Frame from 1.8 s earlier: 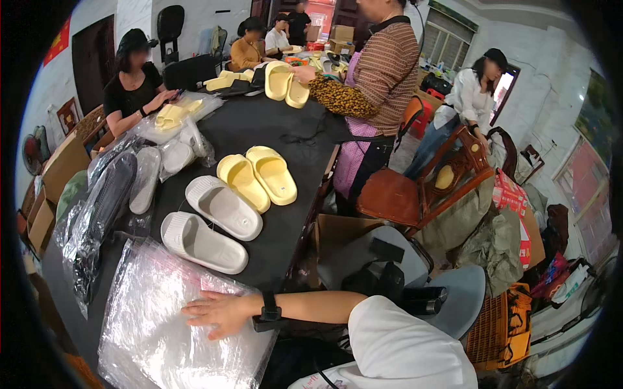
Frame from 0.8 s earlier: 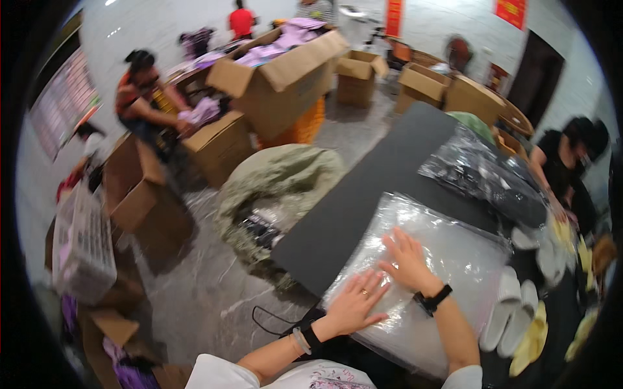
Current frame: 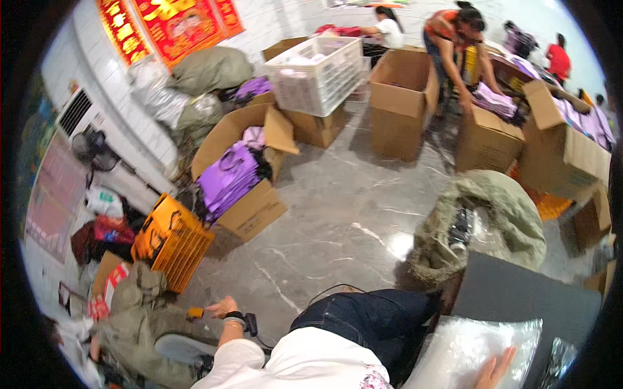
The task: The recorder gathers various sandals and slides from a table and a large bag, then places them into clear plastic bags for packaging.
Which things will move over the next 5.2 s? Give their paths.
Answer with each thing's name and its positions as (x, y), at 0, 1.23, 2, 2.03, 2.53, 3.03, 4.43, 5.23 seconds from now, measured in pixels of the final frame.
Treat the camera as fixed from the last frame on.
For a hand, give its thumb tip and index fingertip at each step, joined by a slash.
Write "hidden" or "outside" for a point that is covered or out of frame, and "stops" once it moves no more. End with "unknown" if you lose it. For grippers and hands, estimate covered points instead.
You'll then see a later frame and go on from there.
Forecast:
large green woven sack: (136, 336) (136, 336) (186, 277) (193, 274) (228, 254) (249, 239) (568, 101) (607, 244)
left hand: (230, 295)/(206, 305) (194, 280)/(178, 308) (192, 243)/(171, 270) (197, 238)/(176, 266) (244, 235)/(248, 241) (261, 239)/(259, 246) (550, 11)/outside (587, 293)/(594, 273)
right hand: (494, 360)/(512, 348) (498, 363)/(514, 351) (498, 364)/(514, 351) (498, 364)/(515, 351) (495, 366)/(511, 354) (494, 368)/(511, 355) (481, 356)/(497, 345) (479, 357)/(498, 347)

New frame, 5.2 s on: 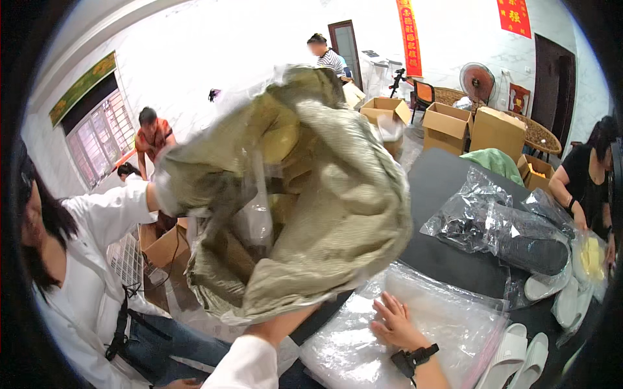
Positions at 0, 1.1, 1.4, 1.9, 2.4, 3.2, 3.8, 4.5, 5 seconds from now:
stack of clear plastic bags: (414, 336) (409, 345) (411, 342) (409, 334) (419, 352) (421, 387) (400, 387) (408, 385) (373, 376)
large green woven sack: (287, 194) (374, 260) stops
left hand: (353, 211)/(344, 193) (339, 361)/(346, 349) (336, 322)/(322, 300) (336, 324)/(327, 310) (323, 356)/(339, 342) (324, 388)/(334, 383) (303, 378)/(313, 376) (318, 375)/(320, 375) (308, 363)/(310, 360)
right hand: (372, 327)/(377, 304) outside outside outside outside outside outside outside outside

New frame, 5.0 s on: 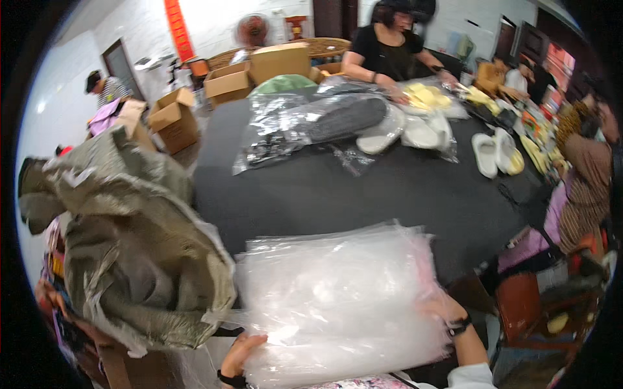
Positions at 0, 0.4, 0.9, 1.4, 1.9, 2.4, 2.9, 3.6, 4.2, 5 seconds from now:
stack of clear plastic bags: (336, 306) (431, 330) (477, 315) (496, 297) (549, 300) (564, 317) (551, 329) (555, 321) hidden hidden
left hand: (268, 336)/(269, 333) (269, 317)/(274, 309) (337, 279)/(357, 289) (360, 292)/(366, 284) (361, 294)/(368, 287) (361, 296)/(370, 288) (361, 295)/(369, 289) (361, 293)/(369, 288) (366, 295)/(372, 290) (96, 321)/(75, 290)
right hand: (428, 311)/(423, 301) (451, 326)/(444, 315) (494, 339)/(490, 332) (519, 343)/(521, 337) (552, 360)/(554, 352) (547, 375)/(552, 371) unknown

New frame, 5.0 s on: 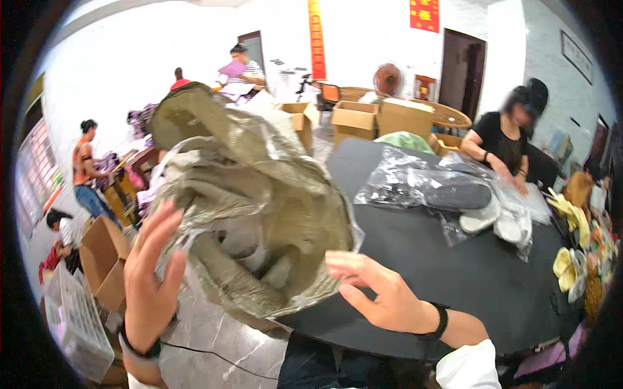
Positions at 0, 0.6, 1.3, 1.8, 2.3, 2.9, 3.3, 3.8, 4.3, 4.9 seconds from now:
large green woven sack: (258, 214) (238, 199) (236, 186) (238, 192) (228, 203) (247, 213) (246, 211) (250, 215) (254, 213) (243, 208)
left hand: (186, 259)/(180, 221) (168, 140)/(170, 134) (104, 144)/(110, 142) (161, 159)/(159, 141) (182, 281)/(173, 265) (246, 297)/(246, 278) (311, 304)/(299, 288) (304, 307)/(294, 292) (302, 307)/(292, 294) (339, 265)/(331, 231)
right hand: (345, 290)/(334, 263) (294, 200)/(314, 176) (347, 169)/(334, 165) (321, 197)/(316, 177) (300, 264)/(308, 249) (313, 270)/(319, 256) (313, 265)/(308, 249) (357, 266)/(356, 255) (385, 263)/(377, 262) (388, 262)/(381, 261)

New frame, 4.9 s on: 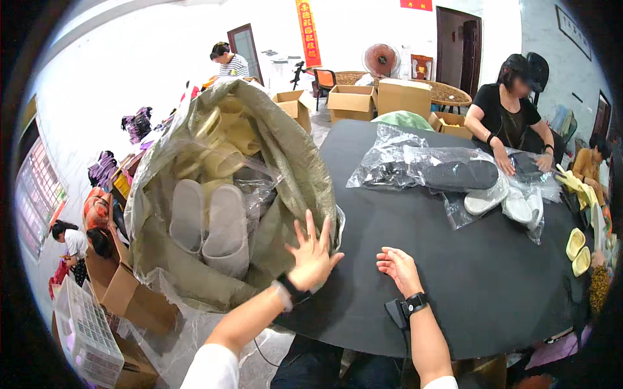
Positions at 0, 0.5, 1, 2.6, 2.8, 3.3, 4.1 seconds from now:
large green woven sack: (232, 199) (226, 192) (236, 187) stops
bagged pair of yellow slides: (214, 190) (214, 190) (214, 190) (214, 190) (217, 200) (233, 214) (440, 188)
left hand: (336, 255)/(326, 219) (314, 206)/(317, 189) (306, 221)/(274, 198) (282, 208)/(252, 199) (216, 201)/(221, 209) (241, 238)/(229, 230) (424, 223)/(409, 208)

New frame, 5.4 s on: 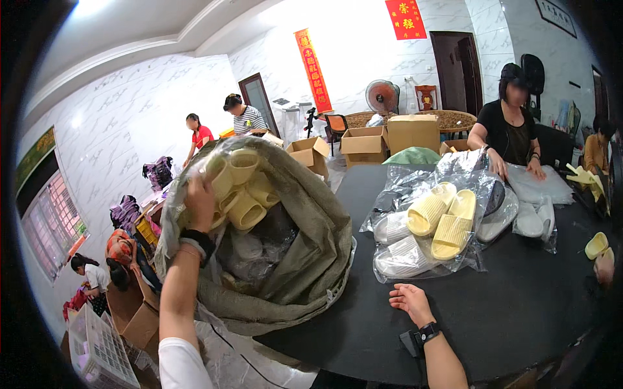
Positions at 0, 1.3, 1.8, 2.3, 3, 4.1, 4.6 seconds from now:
bagged pair of yellow slides: (229, 170) (452, 198) stops
bunch of bagged yellow slides: (245, 204) (245, 204) (257, 201) (258, 201) (308, 250) (504, 211) (500, 219)
left hand: (206, 178)/(201, 179) (307, 218)/(305, 210) (239, 207)/(247, 204) (233, 210)/(239, 213) (264, 271)/(279, 265) (502, 205)/(499, 216) (356, 253)/(357, 250)
right hand: (403, 287)/(396, 287) (410, 286)/(402, 285) (409, 289)/(403, 289) (405, 288)/(399, 288) (403, 286)/(396, 287) (389, 290)/(390, 282) (405, 286)/(398, 286)

